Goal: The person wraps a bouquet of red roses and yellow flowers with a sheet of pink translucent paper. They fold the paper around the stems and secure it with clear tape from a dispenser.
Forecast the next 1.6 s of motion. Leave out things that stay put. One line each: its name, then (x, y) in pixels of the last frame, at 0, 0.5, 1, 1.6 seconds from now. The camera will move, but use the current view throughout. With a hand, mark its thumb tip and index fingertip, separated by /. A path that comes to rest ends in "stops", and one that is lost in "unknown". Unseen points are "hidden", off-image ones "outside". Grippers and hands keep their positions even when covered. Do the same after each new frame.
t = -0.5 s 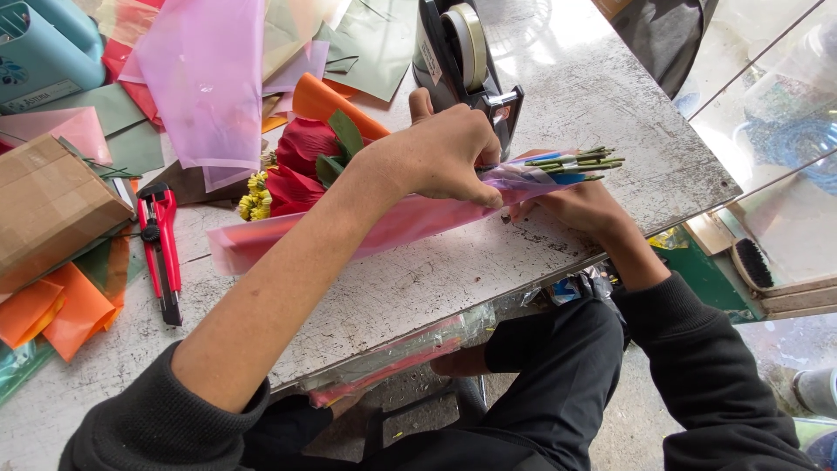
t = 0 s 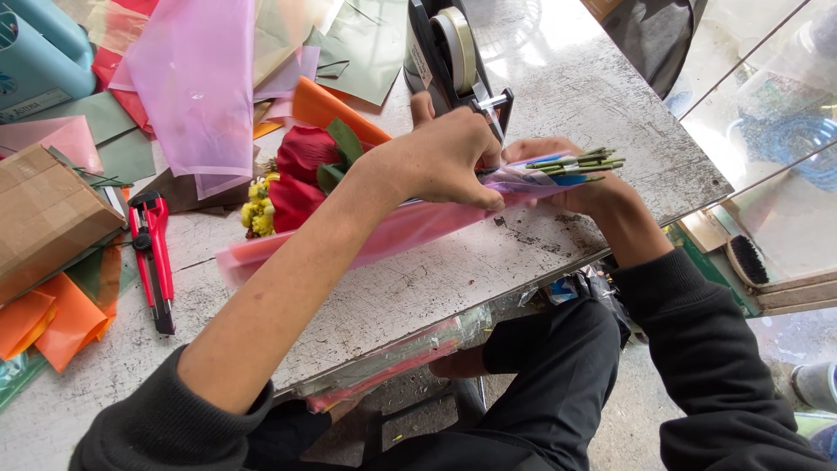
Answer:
left hand: (499, 202)/(462, 188) (499, 209)/(469, 199) (497, 210)/(460, 189) (499, 209)/(480, 204)
right hand: (518, 157)/(505, 156) (515, 190)/(499, 189) (522, 197)/(494, 195) (526, 189)/(490, 190)

